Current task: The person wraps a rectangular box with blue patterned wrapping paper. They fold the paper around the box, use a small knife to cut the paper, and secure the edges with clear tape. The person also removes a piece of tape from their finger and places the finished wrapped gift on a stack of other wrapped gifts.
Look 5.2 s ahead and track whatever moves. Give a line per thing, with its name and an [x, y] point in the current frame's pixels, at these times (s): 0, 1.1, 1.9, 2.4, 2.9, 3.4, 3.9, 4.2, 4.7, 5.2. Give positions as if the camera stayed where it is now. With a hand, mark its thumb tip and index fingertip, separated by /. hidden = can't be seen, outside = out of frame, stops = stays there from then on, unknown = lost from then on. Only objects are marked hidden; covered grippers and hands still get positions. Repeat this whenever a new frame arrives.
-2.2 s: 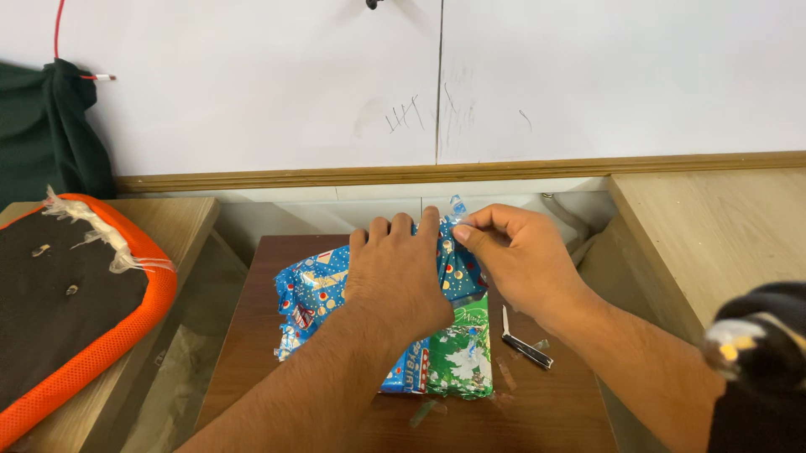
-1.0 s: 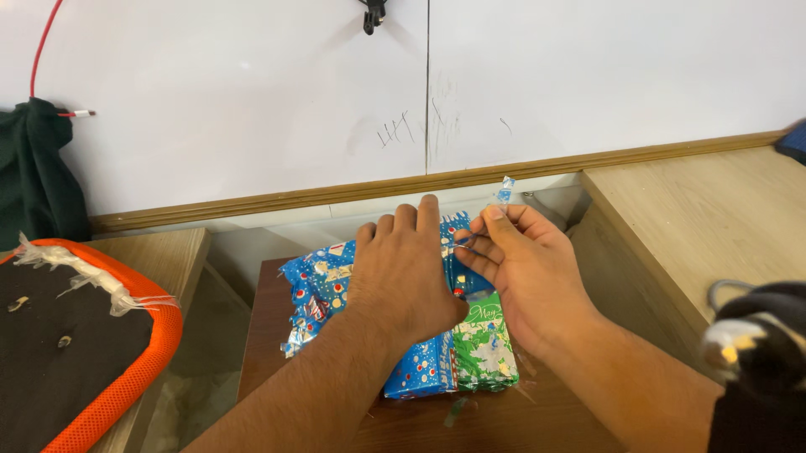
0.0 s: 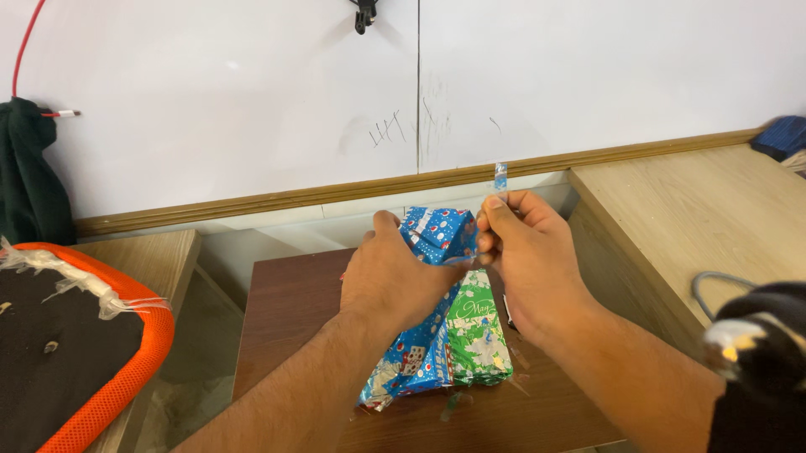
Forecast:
box wrapped in blue patterned paper: [413, 296] [370, 310] [391, 327] stops
strip of clear tape with blue paper residue: [500, 186] [555, 223] [517, 242] [484, 246] [491, 233] [503, 224] [520, 223] [502, 221] [483, 202] [461, 201]
left hand: [471, 270]/[389, 223] [402, 258]/[338, 257] [408, 268]/[352, 241] [468, 228]/[478, 227] [444, 224]/[448, 242] [478, 195]/[484, 211] [511, 245]/[510, 232] [484, 208]/[488, 209] [482, 201]/[471, 183] [451, 196]/[448, 194]
right hand: [490, 200]/[487, 212] [551, 234]/[555, 207] [504, 240]/[493, 232] [478, 253]/[463, 246] [510, 200]/[491, 202] [486, 222]/[466, 217] [526, 190]/[490, 200] [508, 192]/[464, 201] [487, 209]/[468, 212] [471, 217]/[480, 159]

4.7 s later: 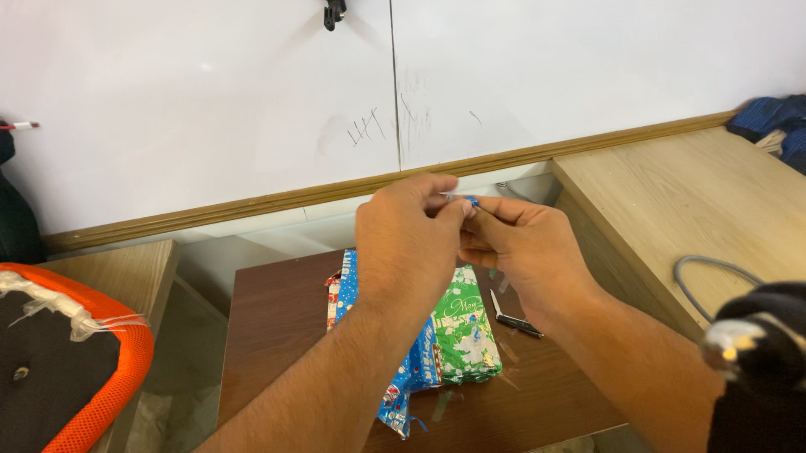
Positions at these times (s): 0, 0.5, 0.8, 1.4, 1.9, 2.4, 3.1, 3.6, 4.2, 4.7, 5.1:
strip of clear tape with blue paper residue: [466, 201] [443, 201] [442, 204] [451, 185] [454, 179] [483, 167] hidden hidden hidden hidden [566, 185]
left hand: [463, 201]/[453, 182] [433, 196]/[431, 194] [431, 205]/[443, 207] [445, 183]/[447, 203] [449, 176]/[462, 183] [471, 164]/[486, 190] [508, 168]/[515, 205] [534, 161]/[555, 190] [579, 153]/[592, 206] [606, 159]/[609, 189] [563, 179]/[582, 203]
right hand: [470, 209]/[451, 212] [453, 218]/[460, 158] [456, 231]/[440, 213] [457, 205]/[441, 190] [476, 190]/[455, 175] [489, 171]/[469, 175] [508, 199]/[498, 192] [557, 180]/[523, 173] [588, 178]/[577, 196] [611, 178]/[580, 179] [578, 198]/[556, 191]

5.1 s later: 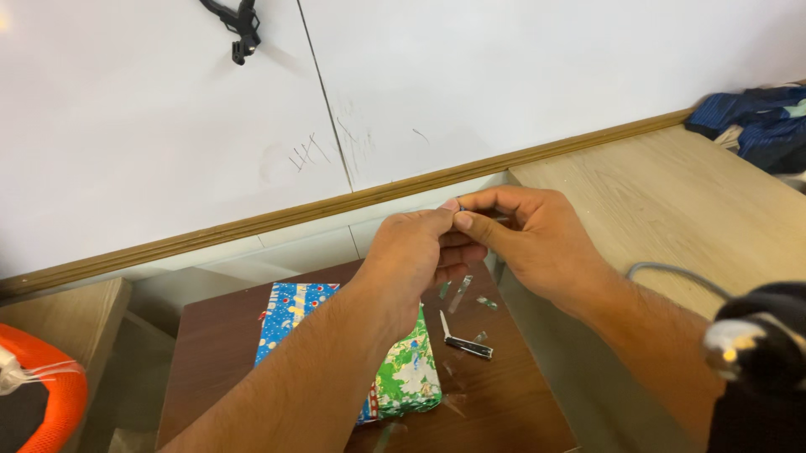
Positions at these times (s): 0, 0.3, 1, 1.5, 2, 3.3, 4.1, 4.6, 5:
box wrapped in blue patterned paper: [298, 356] [298, 356] [298, 356] [298, 356] [287, 360] [281, 237] [292, 232] [279, 248] [306, 237]
strip of clear tape with blue paper residue: [458, 208] [410, 209] [314, 213] [257, 215] hidden hidden hidden hidden hidden
left hand: [453, 202]/[477, 224] [413, 201]/[439, 229] [351, 231]/[352, 277] [257, 234]/[270, 237] [323, 375]/[257, 292] [235, 202]/[288, 215] [262, 207]/[301, 232] [273, 209]/[304, 234] [286, 210]/[325, 234]
right hand: [468, 220]/[453, 213] [431, 210]/[417, 223] [365, 251]/[359, 255] [393, 263]/[388, 262] [356, 319]/[357, 314] [304, 268]/[324, 222] [370, 242]/[344, 203] [347, 272]/[314, 238] [333, 215]/[320, 238]

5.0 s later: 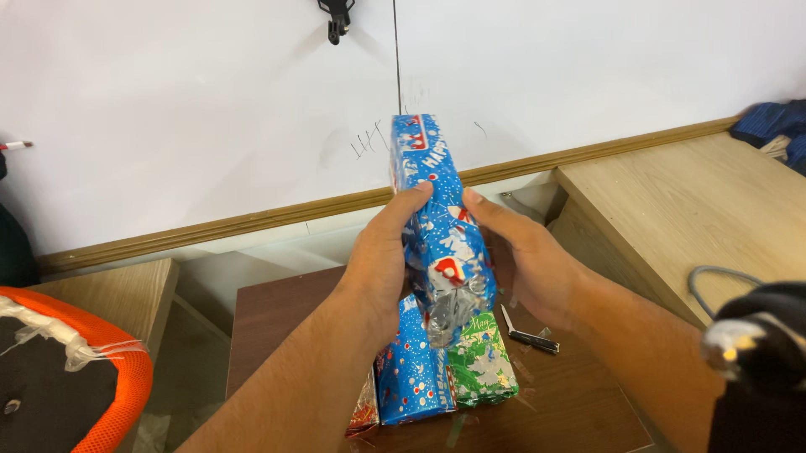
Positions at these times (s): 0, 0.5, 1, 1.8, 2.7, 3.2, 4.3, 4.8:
box wrapped in blue patterned paper: [435, 216] [459, 210] [460, 209] [463, 208] [465, 212] [466, 214] [476, 197] [479, 201]
left hand: [426, 187]/[446, 215] [457, 205]/[462, 218] [456, 207]/[453, 215] [455, 218]/[463, 214] [459, 221]/[464, 218] [460, 218]/[457, 220] [429, 209]/[431, 204] [427, 216]/[430, 193]
right hand: [473, 193]/[436, 220] [489, 191]/[459, 206] [485, 190]/[458, 202] [488, 178]/[451, 193] [491, 179]/[449, 197] [488, 183]/[450, 201] [513, 159]/[467, 187] [514, 159]/[471, 190]

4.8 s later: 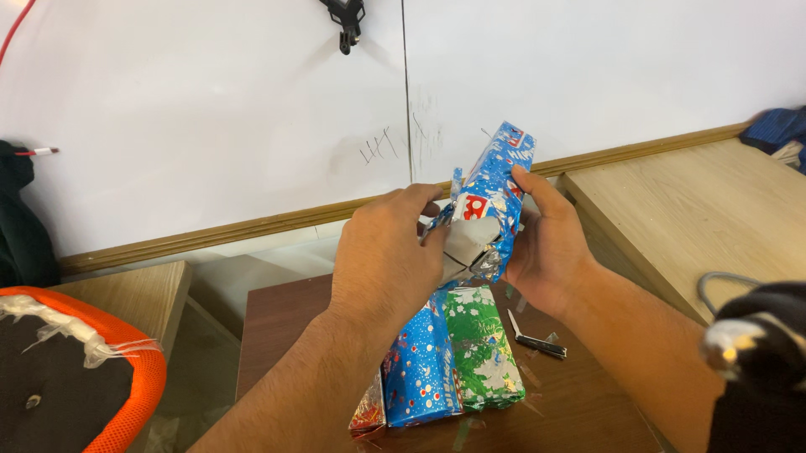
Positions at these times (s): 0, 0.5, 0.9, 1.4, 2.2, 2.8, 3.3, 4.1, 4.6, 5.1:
box wrapped in blue patterned paper: [487, 204] [488, 209] [492, 209] [486, 215] [488, 196] [509, 164] [516, 170] [533, 178] [528, 173] [521, 185]
torn scrap of blue foil wrapping paper: hidden hidden hidden hidden hidden hidden hidden [416, 217] [385, 334] [516, 375]
left hand: [435, 220]/[438, 198] [444, 222]/[438, 221] [449, 225]/[447, 232] [447, 238]/[446, 220] [446, 223]/[458, 211] [452, 196]/[454, 199] [485, 194]/[475, 211] [349, 185]/[362, 190] [414, 226]/[412, 254] [264, 215]/[274, 217]
right hand: [521, 165]/[478, 195] [520, 174]/[473, 202] [526, 178]/[479, 199] [515, 183]/[471, 208] [518, 169]/[478, 183] [535, 169]/[504, 153] [548, 168]/[506, 156] [591, 166]/[531, 152] [585, 158]/[524, 156] [582, 166]/[523, 167]

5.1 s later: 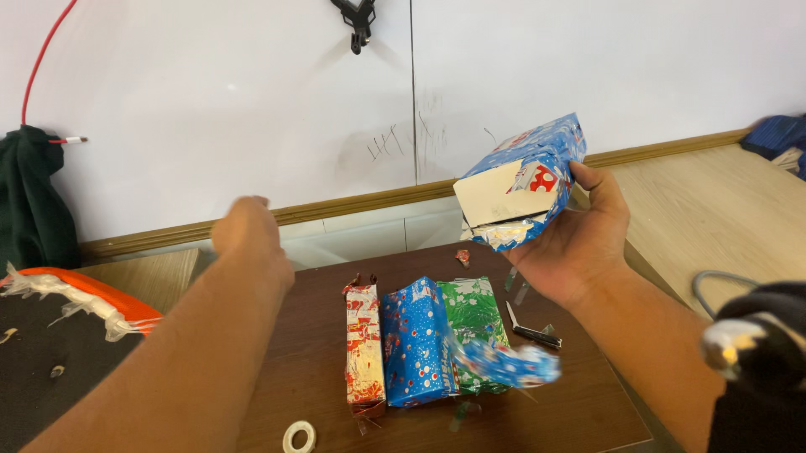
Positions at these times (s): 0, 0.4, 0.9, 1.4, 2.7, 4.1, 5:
box wrapped in blue patterned paper: [521, 180] [451, 210] [391, 186] [377, 189] [393, 155] [446, 167] [392, 229]
torn scrap of blue foil wrapping paper: [510, 362] [551, 388] stops
left hand: [273, 202]/[282, 205] [421, 177]/[433, 211] [384, 166]/[338, 203] [379, 169]/[380, 183] [390, 157]/[388, 154] [478, 210]/[440, 170] [414, 234]/[388, 236]
right hand: [580, 162]/[524, 163] [480, 191]/[446, 212] [422, 227]/[423, 189] [454, 197]/[431, 186] [470, 137]/[447, 143] [465, 152]/[444, 121] [561, 276]/[554, 270]

